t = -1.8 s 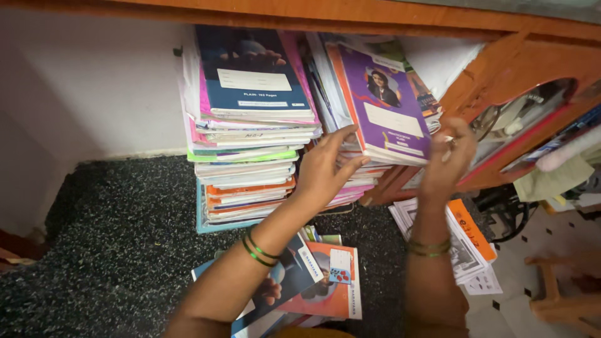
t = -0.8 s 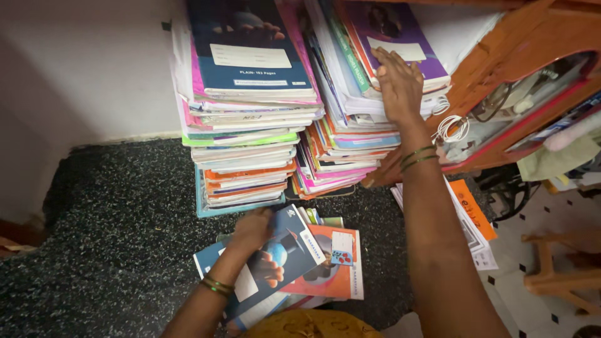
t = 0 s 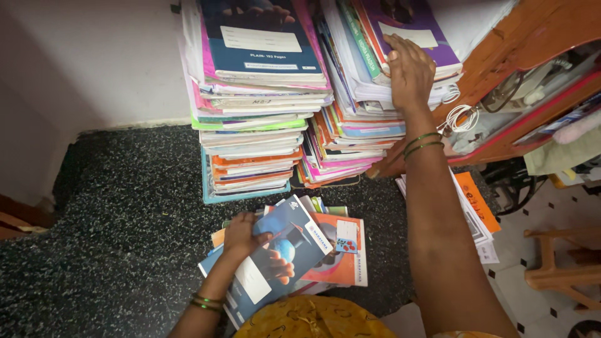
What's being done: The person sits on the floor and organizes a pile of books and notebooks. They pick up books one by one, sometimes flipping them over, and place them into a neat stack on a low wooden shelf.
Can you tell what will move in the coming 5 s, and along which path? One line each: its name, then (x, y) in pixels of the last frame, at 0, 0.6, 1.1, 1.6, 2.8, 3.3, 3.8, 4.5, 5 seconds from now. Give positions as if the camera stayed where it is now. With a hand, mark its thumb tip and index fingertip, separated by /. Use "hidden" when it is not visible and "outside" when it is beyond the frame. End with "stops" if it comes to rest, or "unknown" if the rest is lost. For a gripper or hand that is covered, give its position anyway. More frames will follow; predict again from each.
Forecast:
dark blue notebook with globe cover: (268, 260) (282, 215) (265, 103) (254, 81) (261, 23) stops
orange notebook with portrait cover: (329, 253) (329, 253) (329, 253) (329, 253) (310, 246) (310, 250) (305, 250) (275, 181) (256, 86)
left hand: (271, 236)/(256, 220) (251, 206)/(241, 201) (209, 102)/(204, 96) (206, 82)/(191, 58) (271, 225)/(256, 209) (277, 231)/(260, 210) (271, 220)/(265, 221) (182, 174)/(175, 190) (166, 143)/(151, 140)
right hand: (394, 51)/(388, 37) (389, 69)/(396, 44) (290, 179)/(301, 119) (264, 178)/(257, 126) (261, 84)/(265, 47) (260, 89)/(266, 55) (274, 144)/(280, 101) (353, 192)/(346, 165) (249, 204)/(266, 146)

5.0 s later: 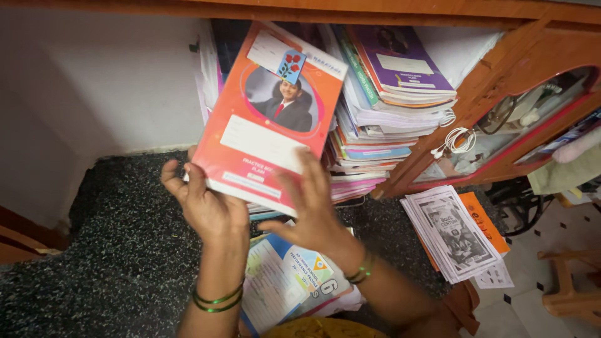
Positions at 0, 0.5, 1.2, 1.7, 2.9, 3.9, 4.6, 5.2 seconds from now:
orange notebook with portrait cover: (272, 117) (268, 69) (282, 70) (286, 64) stops
white and blue report card with textbooks: (282, 280) (282, 280) (282, 280) (280, 282) (292, 283) (285, 222) (282, 237) (345, 191)
left hand: (190, 167)/(176, 165) (202, 172)/(188, 163) (243, 211)/(240, 204) (282, 258)/(274, 239) (301, 257)/(294, 232) (260, 229)/(255, 217) (262, 264)/(262, 253) (310, 229)/(306, 216)
right hand: (262, 224)/(280, 170) (304, 121)/(296, 93) (254, 115)/(256, 87) (251, 119)/(258, 89) (253, 121)/(260, 91) (343, 229)/(329, 205) (306, 259)/(305, 238) (353, 230)/(352, 216)

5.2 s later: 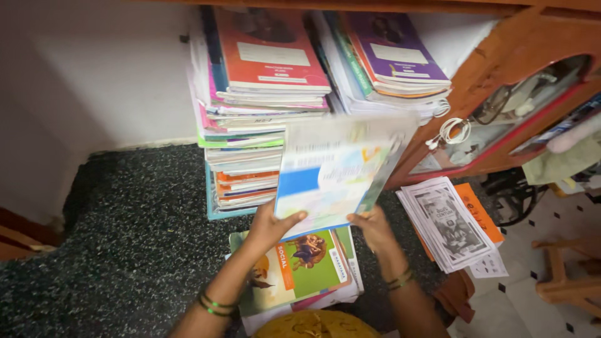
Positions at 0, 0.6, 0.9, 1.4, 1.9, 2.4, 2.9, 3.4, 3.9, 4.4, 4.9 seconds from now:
white and blue report card with textbooks: (338, 177) (388, 98) (390, 81) (396, 55) (400, 41) (406, 54) (397, 47) stops
green Social textbook bundle: (293, 266) (293, 266) (293, 266) (293, 266) (293, 266) (294, 257) (294, 266) (297, 253) (289, 138) (279, 91) (266, 71)
left hand: (304, 215)/(300, 202) (356, 154)/(337, 106) (368, 142)/(340, 98) (355, 150)/(356, 137) (337, 177)/(342, 171) (294, 220)/(294, 209) (287, 246)/(282, 226) (291, 237)/(282, 226) (242, 147)/(237, 137) (216, 82)/(221, 77) (215, 87)/(216, 68)
right hand: (346, 215)/(346, 202) (445, 134)/(437, 122) (459, 121)/(465, 107) (382, 92)/(386, 78) (392, 71)/(390, 61) (393, 71)/(392, 60) (394, 72)/(392, 61) (392, 72)/(391, 61) (391, 73)/(390, 60) (365, 101)/(365, 68) (282, 129)/(276, 99)

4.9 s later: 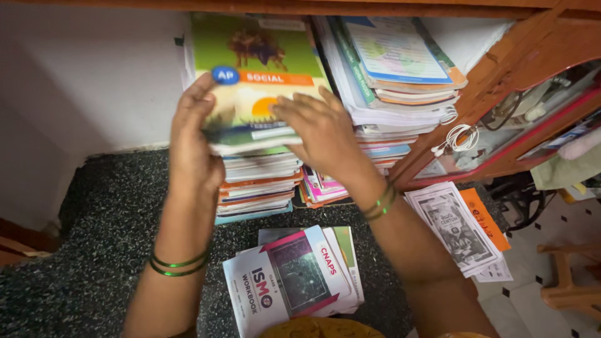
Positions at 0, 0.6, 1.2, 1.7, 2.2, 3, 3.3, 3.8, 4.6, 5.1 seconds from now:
green Social textbook bundle: (263, 80) (259, 51) (260, 59) (212, 64) stops
white and pink ISMO workbook: (286, 280) (286, 280) (289, 283) (295, 281) (293, 282) (295, 200) (292, 136) (279, 83) (275, 50) (275, 50)
left hand: (209, 98)/(211, 77) (245, 94)/(217, 68) (238, 256)/(224, 245) (254, 268)/(230, 253) (258, 271)/(240, 249) (239, 229)/(239, 229) (230, 189)/(233, 176) (221, 125)/(224, 104) (251, 254)/(237, 241) (263, 279)/(240, 259)
right hand: (279, 139)/(273, 108) (260, 97)/(267, 64) (269, 109)/(288, 66) (309, 229)/(318, 197) (308, 246)/(312, 232) (347, 199)/(360, 167) (329, 193)/(354, 149) (284, 153)/(275, 125) (293, 166)/(301, 139) (333, 262)/(344, 246)

